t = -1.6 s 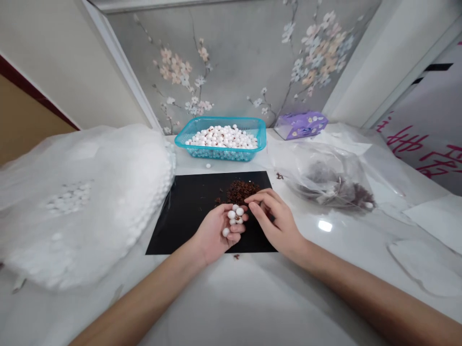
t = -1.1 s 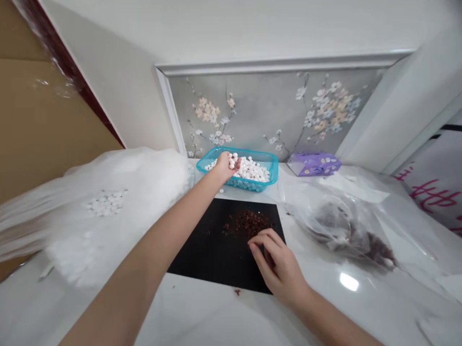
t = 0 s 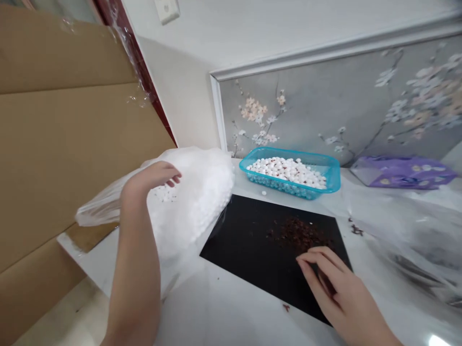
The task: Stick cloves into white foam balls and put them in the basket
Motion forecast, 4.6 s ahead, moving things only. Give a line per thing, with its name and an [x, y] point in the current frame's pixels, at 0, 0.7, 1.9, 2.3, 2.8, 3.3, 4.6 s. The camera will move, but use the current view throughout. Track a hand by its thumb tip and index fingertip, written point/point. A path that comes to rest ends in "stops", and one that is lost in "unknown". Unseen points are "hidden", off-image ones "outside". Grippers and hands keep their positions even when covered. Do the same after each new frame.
left hand: [181, 178]/[181, 180] [186, 190]/[183, 188] [207, 172]/[206, 175] [281, 211]/[280, 210] [276, 204]/[284, 193] [279, 205]/[284, 202] [325, 240]/[328, 240]
right hand: [304, 267]/[300, 267] [305, 267]/[301, 268] [307, 262]/[304, 265] [309, 256]/[307, 262] [311, 252]/[306, 249] [316, 249]/[311, 251] [341, 246]/[334, 246]

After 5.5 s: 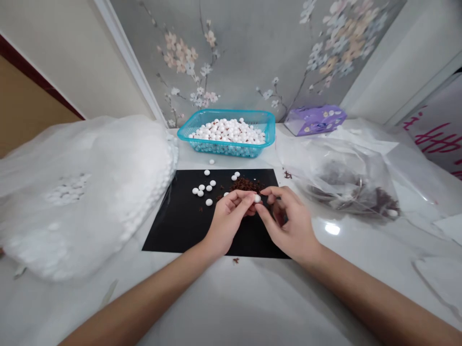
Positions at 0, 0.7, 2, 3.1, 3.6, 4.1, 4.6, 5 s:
white foam ball: [257, 198] [257, 198] [263, 166] stops
white foam ball: hidden hidden [213, 180] [256, 211] [249, 210] stops
left hand: [256, 196]/[257, 199] [257, 196]/[258, 199] [214, 180]/[214, 179] [258, 212]/[258, 199] [252, 213]/[252, 195] [253, 213]/[252, 198] stops
right hand: [262, 204]/[261, 196] [260, 203]/[258, 198] [263, 205]/[260, 206] [268, 198]/[265, 199] [259, 205]/[255, 210] stops

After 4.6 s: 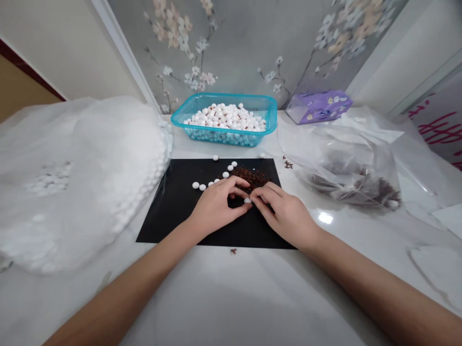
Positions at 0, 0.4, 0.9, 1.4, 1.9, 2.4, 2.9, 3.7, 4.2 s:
right hand: [255, 197]/[252, 200] [255, 199]/[251, 202] [256, 199]/[251, 202] [258, 202]/[252, 206] [258, 202]/[251, 207] [257, 204]/[249, 207] [259, 202]/[250, 200] [263, 210]/[255, 212] [262, 204]/[253, 202]

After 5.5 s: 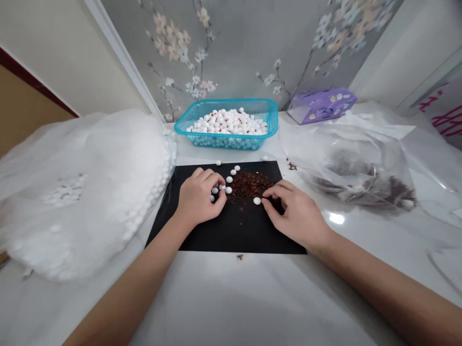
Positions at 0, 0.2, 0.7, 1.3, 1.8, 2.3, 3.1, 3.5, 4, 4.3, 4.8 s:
white foam ball: [229, 190] [230, 190] [244, 195] [251, 208] [251, 207] [251, 208] [250, 197] [246, 206] stops
white foam ball: hidden hidden hidden hidden hidden hidden hidden [225, 187] [228, 186] [228, 186] [247, 193]
left hand: [220, 191]/[222, 188] [227, 191]/[227, 188] [243, 198]/[242, 194] [252, 210]/[251, 208] [254, 211]/[253, 209] [254, 211]/[251, 211] [243, 198]/[250, 194] [214, 190]/[223, 184] [225, 188]/[224, 188] [228, 185]/[224, 186] [246, 196]/[245, 193]
right hand: [266, 200]/[263, 200] [266, 198]/[262, 200] [267, 194]/[265, 199] [260, 208]/[259, 213] [260, 207]/[259, 213] [257, 206]/[263, 211] [273, 199]/[271, 196] [275, 202]/[270, 193] [274, 199]/[269, 195] [269, 198]/[263, 191] [268, 195]/[265, 197]

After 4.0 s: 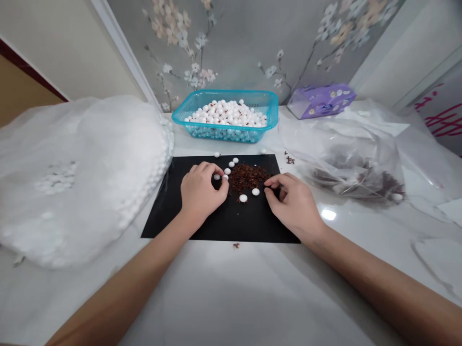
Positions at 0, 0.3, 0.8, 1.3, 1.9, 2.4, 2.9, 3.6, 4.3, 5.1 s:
white foam ball: [225, 178] [225, 177] [244, 184] [251, 198] [250, 197] [250, 197] [250, 197] [250, 197] [250, 197] [247, 190]
left hand: [222, 179]/[222, 179] [225, 177]/[221, 177] [243, 187]/[242, 184] [251, 201]/[250, 198] [252, 201]/[250, 198] [252, 200]/[250, 199] [253, 202]/[251, 199] [253, 201]/[251, 199] [253, 200]/[251, 196] [213, 179]/[213, 179]
right hand: [270, 190]/[265, 187] [265, 190]/[260, 183] [265, 187]/[262, 189] [258, 192]/[254, 195] [258, 195]/[253, 198] [259, 197]/[252, 201] [260, 202]/[254, 204] [262, 205]/[256, 206] [268, 189]/[261, 184] [268, 185]/[265, 188]

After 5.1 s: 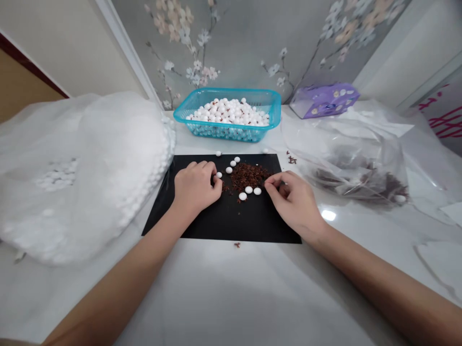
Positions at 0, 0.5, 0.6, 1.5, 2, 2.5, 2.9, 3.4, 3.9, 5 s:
white foam ball: [219, 175] [234, 174] [248, 185] [256, 211] [255, 211] [254, 210] [251, 199] [258, 205] stops
white foam ball: hidden hidden hidden hidden hidden hidden hidden [210, 180] [210, 177] [254, 197]
left hand: [215, 178]/[215, 178] [236, 178]/[233, 177] [247, 186]/[245, 184] [256, 213]/[253, 211] [255, 214]/[252, 212] [254, 212]/[251, 211] [249, 201]/[250, 199] [214, 180]/[219, 174] [211, 178]/[218, 175] [256, 199]/[262, 195]
right hand: [269, 185]/[267, 188] [266, 183]/[266, 187] [265, 184]/[266, 188] [260, 208]/[265, 211] [259, 208]/[265, 211] [258, 209]/[263, 210] [275, 187]/[273, 185] [272, 190]/[270, 191] [271, 187]/[269, 189] [270, 185]/[267, 187]

